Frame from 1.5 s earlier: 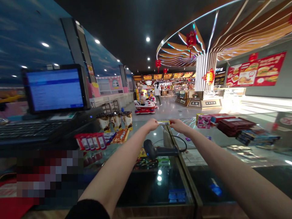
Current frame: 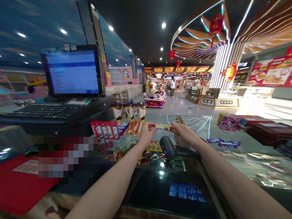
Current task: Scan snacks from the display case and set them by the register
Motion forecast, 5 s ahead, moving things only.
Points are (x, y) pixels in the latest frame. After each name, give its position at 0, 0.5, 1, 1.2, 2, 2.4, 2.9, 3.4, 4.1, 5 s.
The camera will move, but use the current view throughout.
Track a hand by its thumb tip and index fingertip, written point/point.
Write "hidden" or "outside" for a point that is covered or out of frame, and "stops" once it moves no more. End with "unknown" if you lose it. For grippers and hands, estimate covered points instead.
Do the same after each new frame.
yellow candy packet with red end: (163, 127) (162, 133) (159, 132) (158, 132) stops
black handheld barcode scanner: (173, 149) (173, 149) (173, 149) (173, 149) (174, 149) (176, 142) (177, 141) (177, 140) (177, 140) (176, 150)
left hand: (156, 128)/(155, 125) (157, 135)/(157, 131) (153, 134)/(152, 130) (152, 133)/(152, 130) (151, 134)/(150, 130) (151, 133)/(150, 130) (151, 133)/(150, 130) (151, 131)/(150, 127) stops
right hand: (172, 123)/(167, 126) (170, 130)/(167, 127) (176, 134)/(171, 130) (180, 136)/(174, 132) (183, 160)/(177, 147) (184, 151)/(178, 142) (185, 150)/(180, 141) (185, 149)/(180, 140) (185, 150)/(179, 140) (183, 140)/(178, 141)

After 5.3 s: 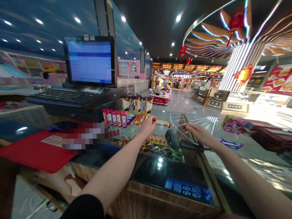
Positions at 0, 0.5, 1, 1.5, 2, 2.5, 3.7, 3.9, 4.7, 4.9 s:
yellow candy packet with red end: (162, 123) (157, 121) (142, 121) (135, 124) (133, 123) (133, 122) (129, 121) (129, 121) (130, 118) (129, 118)
left hand: (157, 123)/(157, 119) (152, 117)/(154, 113) (138, 116)/(143, 112) (132, 120)/(138, 116) (127, 120)/(134, 115) (125, 125)/(129, 117) (121, 127)/(126, 117) (121, 127)/(126, 117) (129, 126)/(134, 116) (134, 123)/(139, 116)
right hand: (186, 128)/(180, 127) (166, 122)/(161, 118) (147, 127)/(141, 123) (136, 132)/(131, 128) (134, 133)/(129, 126) (133, 133)/(129, 128) (130, 133)/(125, 126) (129, 132)/(125, 126) (140, 125)/(135, 120) (149, 122)/(145, 115)

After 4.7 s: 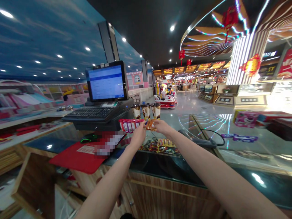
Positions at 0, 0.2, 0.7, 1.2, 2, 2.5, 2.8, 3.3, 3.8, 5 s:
purple candy stick: (228, 136) (228, 136) (228, 136) (228, 136) (228, 136) (228, 136) (226, 128) (223, 126) (211, 119) (179, 121)
left hand: (144, 130)/(147, 122) (148, 128)/(151, 120) (162, 123)/(165, 118) (175, 120)/(176, 118) (185, 121)/(186, 122) (209, 121)/(213, 122) (223, 131)/(221, 129) (216, 128)/(218, 127) (204, 121)/(206, 121) (176, 124)/(175, 123)
right hand: (153, 129)/(148, 124) (160, 125)/(156, 119) (191, 121)/(186, 115) (221, 122)/(215, 116) (225, 132)/(220, 127) (227, 133)/(221, 129) (224, 133)/(222, 128) (225, 130)/(222, 128) (216, 121)/(213, 119) (184, 123)/(181, 121)

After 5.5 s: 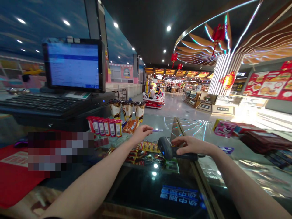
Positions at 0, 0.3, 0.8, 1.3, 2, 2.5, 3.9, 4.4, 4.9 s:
black handheld barcode scanner: (171, 150) (171, 149) (171, 143) (171, 148) (183, 151) stops
purple candy stick: (157, 130) (154, 128) (153, 127) (152, 127) (152, 126) (155, 128) (150, 122) (139, 120) (136, 121)
left hand: (154, 132)/(153, 130) (151, 129)/(150, 128) (150, 129)/(147, 127) (149, 128)/(147, 127) (149, 128)/(147, 127) (151, 129)/(150, 128) (147, 125)/(148, 119) (140, 123)/(138, 116) (137, 125)/(134, 116)
right hand: (177, 154)/(171, 144) (179, 163)/(174, 150) (179, 155)/(173, 145) (180, 160)/(174, 149) (176, 141)/(172, 141) (172, 131)/(168, 130) (158, 125)/(157, 124) (146, 121)/(144, 121) (143, 122)/(141, 121)

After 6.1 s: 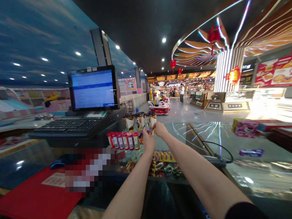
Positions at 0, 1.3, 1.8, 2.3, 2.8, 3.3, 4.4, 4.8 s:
purple candy stick: (250, 154) (250, 154) (250, 154) (250, 154) (252, 148) (242, 140) (189, 131) (185, 134)
left hand: (151, 135)/(146, 126) (164, 132)/(165, 128) (194, 129)/(196, 127) (236, 142)/(235, 140) (242, 148)/(239, 147) (230, 138)/(227, 138) (183, 131)/(182, 131) (180, 137)/(179, 133)
right hand: (156, 130)/(153, 129) (216, 134)/(209, 132) (254, 139)/(242, 137) (270, 146)/(258, 143) (264, 150)/(255, 147) (251, 141)/(244, 140) (196, 133)/(193, 129) (192, 135)/(190, 132)

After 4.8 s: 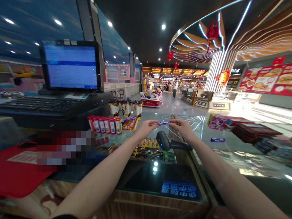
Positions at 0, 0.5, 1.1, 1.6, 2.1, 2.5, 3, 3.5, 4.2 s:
black handheld barcode scanner: (168, 142) (168, 142) (168, 142) (168, 142) (167, 141) (167, 133) stops
purple candy stick: (163, 123) (162, 124) (157, 124) (154, 123) (151, 122) stops
left hand: (159, 126)/(159, 123) (157, 125)/(158, 124) (152, 124)/(154, 123) (148, 124)/(150, 123) (146, 123)/(147, 122) stops
right hand: (170, 124)/(169, 122) (168, 126)/(166, 126) (171, 129)/(168, 129) (177, 153)/(169, 139) (176, 150)/(170, 140) (175, 142)/(171, 133) stops

